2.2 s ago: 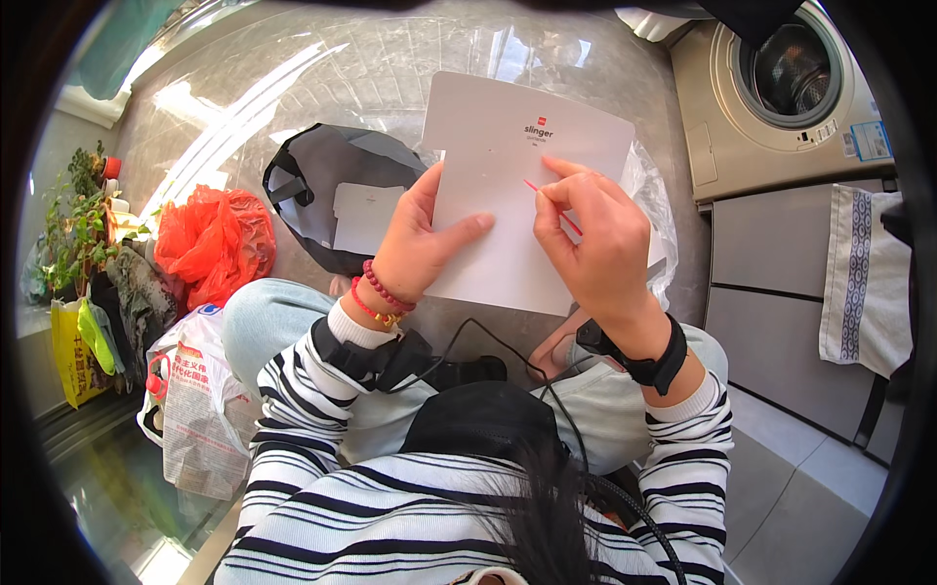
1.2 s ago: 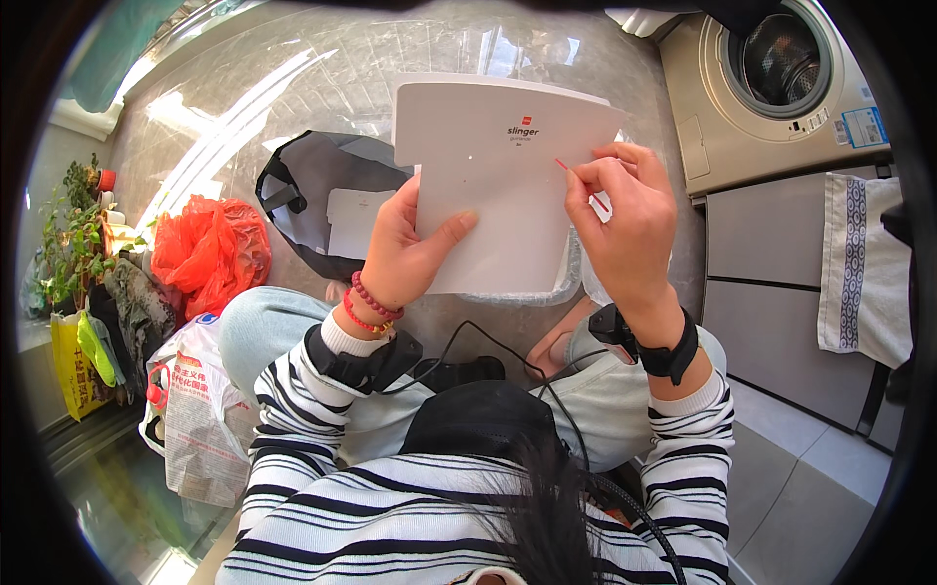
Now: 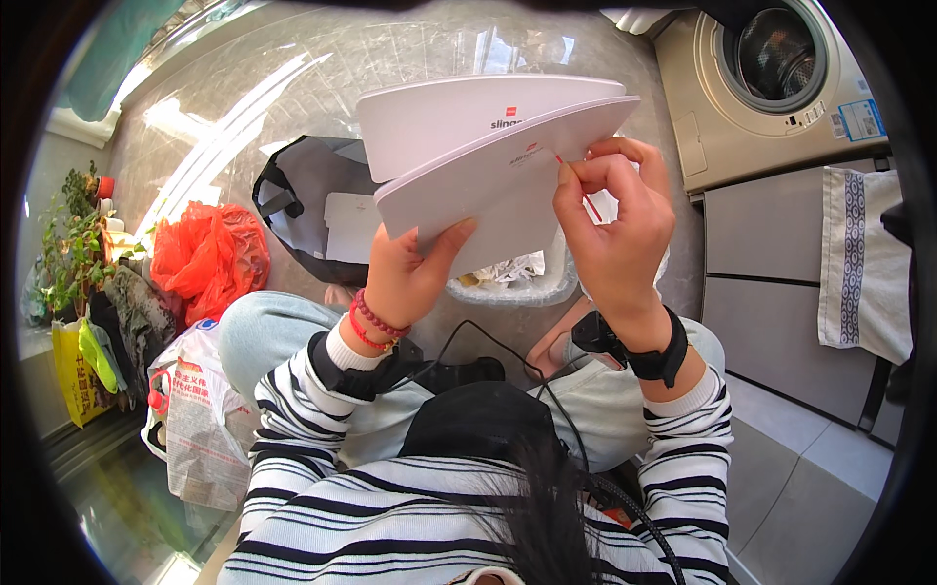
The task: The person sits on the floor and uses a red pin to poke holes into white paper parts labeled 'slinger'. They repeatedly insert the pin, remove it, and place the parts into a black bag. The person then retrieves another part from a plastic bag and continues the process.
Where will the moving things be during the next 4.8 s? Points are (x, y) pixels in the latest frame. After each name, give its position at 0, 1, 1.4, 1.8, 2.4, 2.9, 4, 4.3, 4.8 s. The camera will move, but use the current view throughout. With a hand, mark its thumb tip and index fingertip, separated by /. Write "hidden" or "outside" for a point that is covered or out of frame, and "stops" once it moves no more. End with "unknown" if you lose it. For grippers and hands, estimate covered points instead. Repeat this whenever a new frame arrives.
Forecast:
stack of white 'slinger' cards: (490, 168) (504, 207) (486, 155) (487, 179) (487, 177) (488, 170) (484, 174) (482, 178) (493, 200)
red pin: (577, 183) (562, 170) (557, 165) (553, 185) (547, 181) (551, 180) (546, 182) (562, 179) (550, 207)
left hand: (466, 230)/(468, 213) (478, 257)/(485, 211) (471, 231)/(470, 198) (463, 215)/(464, 198) (464, 217)/(468, 195) (465, 228)/(467, 213) (457, 218)/(458, 199) (449, 216)/(457, 186) (459, 230)/(470, 201)
right hand: (566, 177)/(574, 180) (576, 213)/(578, 187) (567, 193)/(559, 191) (555, 190)/(560, 196) (556, 197)/(565, 203) (554, 190)/(562, 198) (558, 197)/(569, 202) (568, 199)/(572, 196) (559, 225)/(560, 224)

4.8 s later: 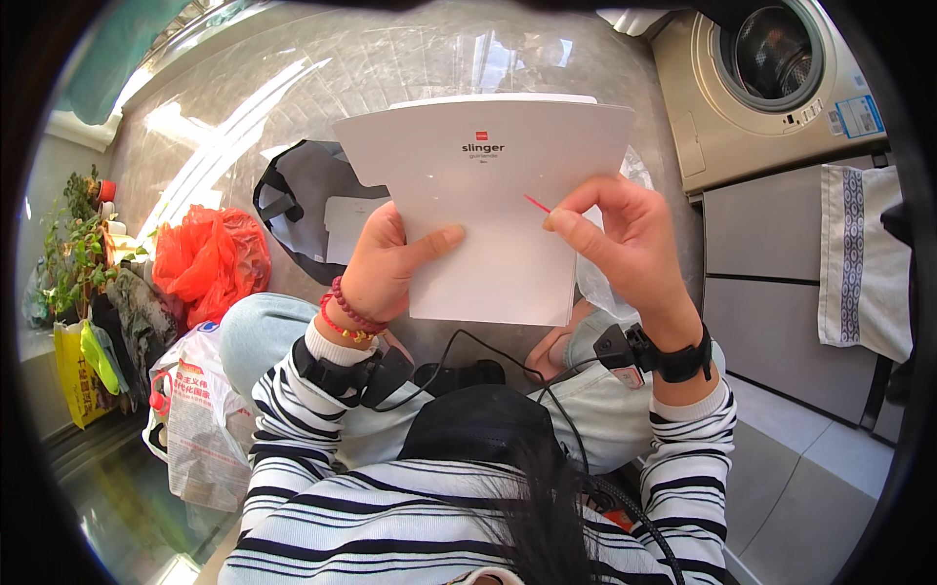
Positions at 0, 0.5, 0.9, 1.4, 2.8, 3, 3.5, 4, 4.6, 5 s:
stack of white 'slinger' cards: (488, 202) (492, 205) (494, 208) (502, 215) (483, 186) (484, 188) (480, 185) (478, 181) (478, 180) (474, 173)
red pin: (543, 208) (541, 218) (540, 234) (530, 254) (553, 199) (553, 197) (553, 196) stops
right hand: (552, 225)/(553, 225) (553, 237)/(555, 234) (551, 249)/(550, 250) (547, 263)/(546, 267) (562, 210)/(568, 212) (562, 209)/(572, 216) (563, 206)/(570, 203) (559, 208)/(566, 208) (562, 196)/(567, 196) (549, 201)/(560, 206)

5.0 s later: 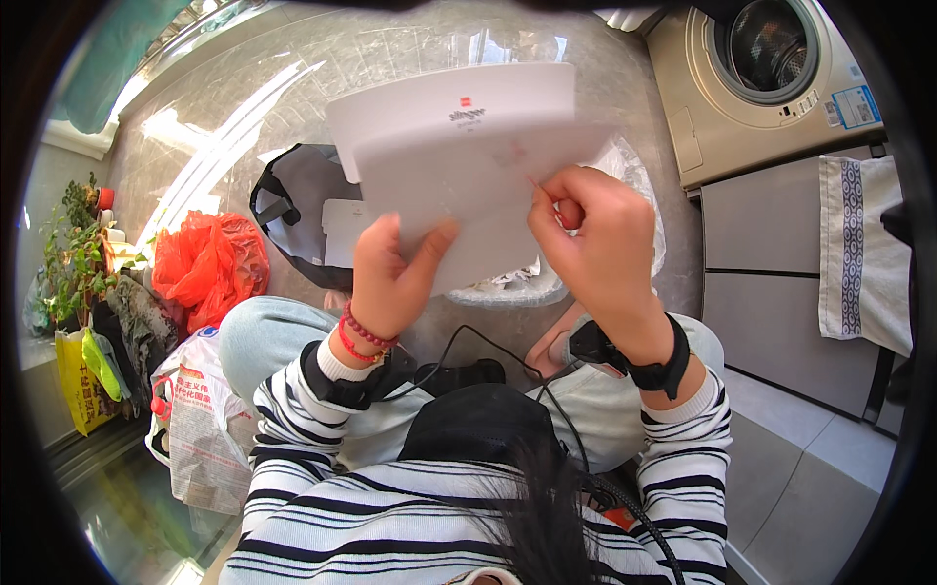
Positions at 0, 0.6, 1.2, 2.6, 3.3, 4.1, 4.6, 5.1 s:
stack of white 'slinger' cards: (466, 173) (465, 175) (475, 193) (489, 226) (474, 217) (454, 189) stops
red pin: (539, 190) (538, 204) (524, 209) (587, 145) (563, 172) (567, 179) (534, 187) (522, 201)
white 'slinger' card with hang slot: hidden hidden hidden (496, 233) (484, 241) (477, 242) (478, 256) (476, 264)
left hand: (449, 232)/(446, 208) (437, 217)/(441, 195) (438, 218)/(451, 195) (465, 252)/(472, 235) (460, 249)/(464, 231) (438, 257)/(448, 237) (443, 272)/(451, 254) (444, 276)/(453, 257)
right hand: (541, 198)/(553, 203) (550, 216)/(563, 224) (537, 227)/(535, 222) (576, 191)/(560, 148) (558, 212)/(558, 202) (562, 207)/(558, 201) (541, 229)/(533, 214) (538, 247)/(522, 231)

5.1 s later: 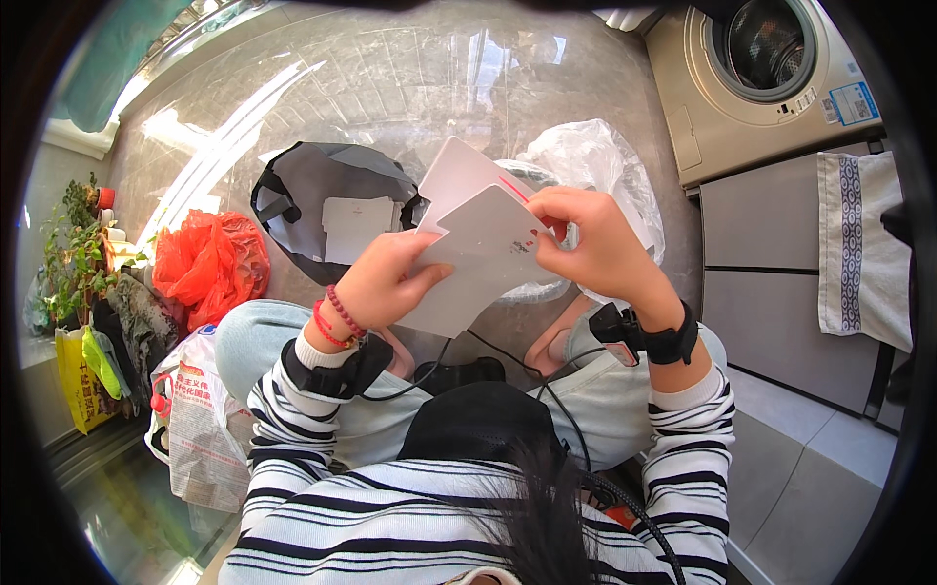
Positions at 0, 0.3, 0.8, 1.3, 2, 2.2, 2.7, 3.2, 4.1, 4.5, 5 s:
stack of white 'slinger' cards: (457, 183) (454, 182) (425, 185) (191, 188) (195, 188) (234, 164) (446, 156) (511, 205) (509, 193) (508, 193) (500, 193)
red pin: (521, 196) (555, 168) (567, 174) hidden hidden hidden (605, 118) (582, 131) (609, 108) (594, 121) (597, 129)
white 'slinger' card with hang slot: (476, 257) (477, 256) (462, 220) (423, 130) (380, 187) (373, 197) (359, 219) stops
left hand: (443, 271)/(452, 252) (438, 270)/(449, 253) (429, 245)/(437, 227) (186, 192)/(172, 181) (198, 203)/(184, 185) (236, 183)/(225, 162) (422, 206)/(435, 190) (473, 243)/(486, 205) (480, 227)/(490, 216) (484, 231)/(489, 213) (475, 224)/(442, 143)
right hand: (537, 241)/(521, 225) (561, 213)/(544, 195) (567, 205)/(566, 203) (529, 138)/(530, 130) (386, 214)/(382, 207) (396, 210)/(393, 200) (590, 150)/(579, 130) (564, 166)/(567, 153) (602, 146)/(573, 111) (565, 155)/(553, 113) (556, 159)/(560, 136)

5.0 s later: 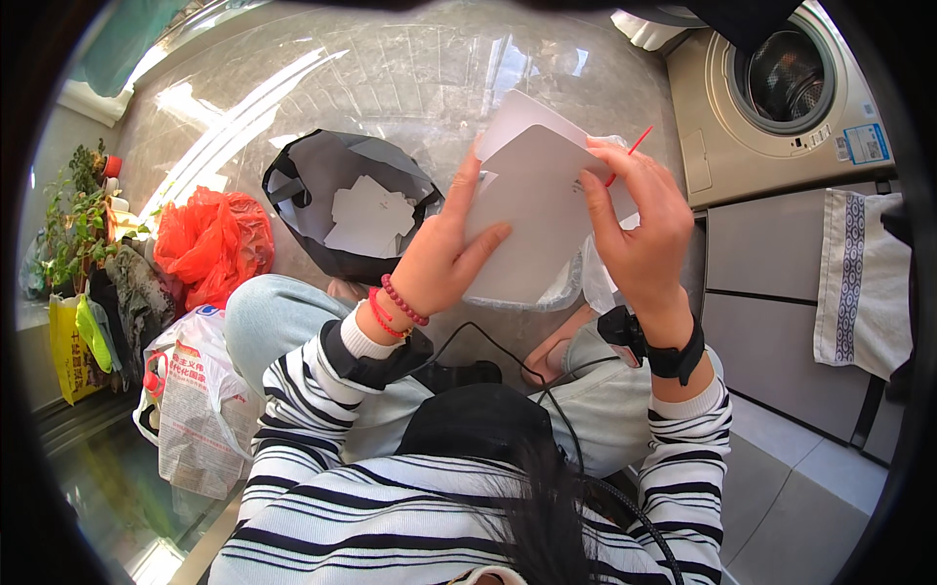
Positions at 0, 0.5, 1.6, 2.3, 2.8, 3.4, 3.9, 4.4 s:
stack of white 'slinger' cards: (530, 202) (534, 200) (531, 186) (520, 176) (524, 184) stops
red pin: (631, 151) (661, 151) (528, 207) (530, 187) (541, 180) stops
left hand: (500, 229)/(476, 146) (493, 224)/(487, 178) (500, 222)/(497, 193) (491, 200)/(490, 176) (496, 208)/(497, 176) stops
right hand: (589, 175)/(595, 153) (625, 174)/(622, 148) (532, 210)/(543, 221) (539, 192)/(544, 194) (545, 181)/(549, 181) stops

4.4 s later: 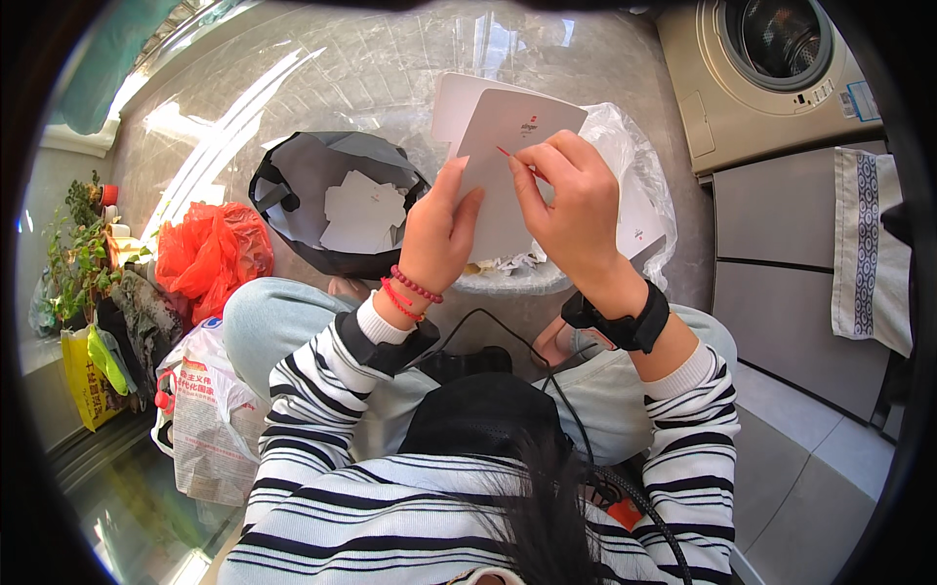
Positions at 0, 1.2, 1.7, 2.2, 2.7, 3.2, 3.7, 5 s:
stack of white 'slinger' cards: (501, 164) (502, 175) (487, 182) (480, 175) (490, 167) (465, 168) (465, 166) (489, 187)
red pin: (515, 158) (548, 154) (531, 163) (548, 152) (553, 167) (534, 158) (530, 158) (520, 208)
left hand: (477, 195)/(475, 159) (462, 196)/(454, 155) (460, 196)/(462, 180) (455, 188)/(453, 174) (461, 199)/(460, 181) (443, 183)/(443, 165) (448, 183)/(446, 169) (457, 199)/(460, 178)
right hand: (519, 161)/(524, 163) (558, 161)/(554, 165) (543, 174)/(540, 174) (555, 163)/(559, 163) (552, 166)/(556, 171) (546, 167)/(551, 172) (540, 172)/(545, 175) (538, 221)/(540, 214)

